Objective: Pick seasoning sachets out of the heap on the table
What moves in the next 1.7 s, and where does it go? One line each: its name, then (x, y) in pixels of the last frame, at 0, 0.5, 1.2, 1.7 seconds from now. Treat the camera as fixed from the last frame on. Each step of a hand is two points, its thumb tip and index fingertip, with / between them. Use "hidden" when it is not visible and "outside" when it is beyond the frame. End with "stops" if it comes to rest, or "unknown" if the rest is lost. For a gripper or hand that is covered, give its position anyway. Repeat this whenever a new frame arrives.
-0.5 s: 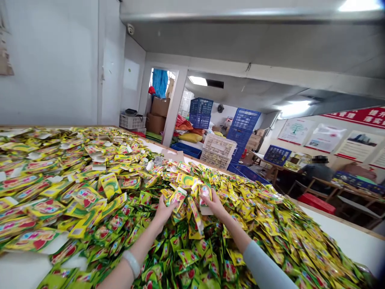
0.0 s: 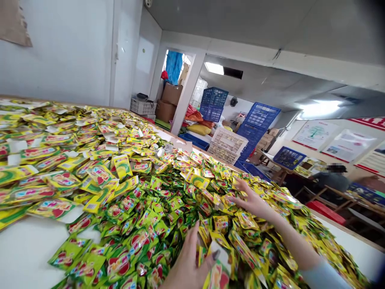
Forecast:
yellow carton with green arc: (198, 181) (199, 180) (222, 206) hidden
left hand: (211, 252)/(195, 223) (189, 241)/(187, 221) (177, 234)/(178, 217) (194, 254)/(190, 223)
right hand: (230, 198)/(231, 179) (184, 172)/(188, 157) (226, 215)/(209, 191) unknown

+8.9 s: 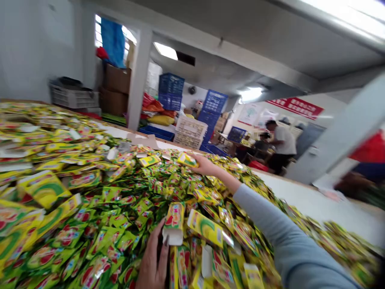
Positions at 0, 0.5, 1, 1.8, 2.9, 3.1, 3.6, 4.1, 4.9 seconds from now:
right hand: (190, 170)/(187, 156) outside/(311, 275) outside outside outside unknown

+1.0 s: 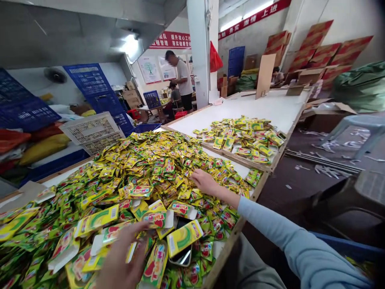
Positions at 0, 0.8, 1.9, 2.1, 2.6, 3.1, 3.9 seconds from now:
bunch of yellow sachets: hidden (197, 179) (228, 216) (227, 215) (205, 226) (205, 244) hidden
open yellow seasoning carton: hidden (184, 230) (194, 231) (185, 229) (206, 256) (206, 272) hidden
left hand: (145, 241)/(146, 225) (179, 209)/(178, 205) (196, 240)/(192, 221) (192, 237)/(192, 221) (222, 261)/(213, 244) (222, 285)/(199, 230) (198, 227)/(201, 220)
right hand: (191, 179)/(191, 182) (199, 173)/(199, 179) (227, 210)/(226, 212) (226, 210)/(226, 212) (207, 232)/(202, 224) (218, 253)/(208, 249) (242, 149)/(239, 146)

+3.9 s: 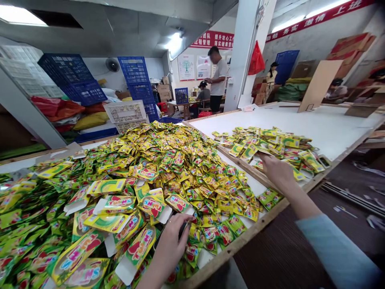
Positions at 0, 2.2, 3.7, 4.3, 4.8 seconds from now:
left hand: (189, 227)/(194, 221) (183, 230)/(193, 206) (212, 278)/(217, 264) (192, 213)/(195, 212) (199, 192)/(195, 182)
right hand: (263, 161)/(261, 158) (211, 231)/(213, 233) (214, 270)/(215, 285) (243, 178)/(242, 178) (230, 197)/(226, 198)

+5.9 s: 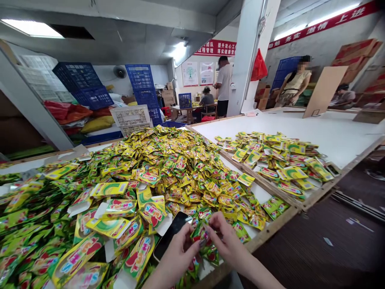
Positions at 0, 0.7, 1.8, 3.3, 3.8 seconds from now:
open yellow seasoning carton: (153, 215) (148, 216) (192, 265) hidden hidden
bunch of yellow sachets: hidden hidden hidden (212, 232) (212, 224)
left hand: (205, 240)/(200, 241) (150, 220)/(156, 209) outside/(194, 228) (203, 218)/(205, 218) (204, 218)/(200, 206)
right hand: (208, 230)/(207, 226) (220, 223)/(219, 221) (204, 261)/(203, 279) (216, 221)/(217, 231) (216, 220)/(215, 212)

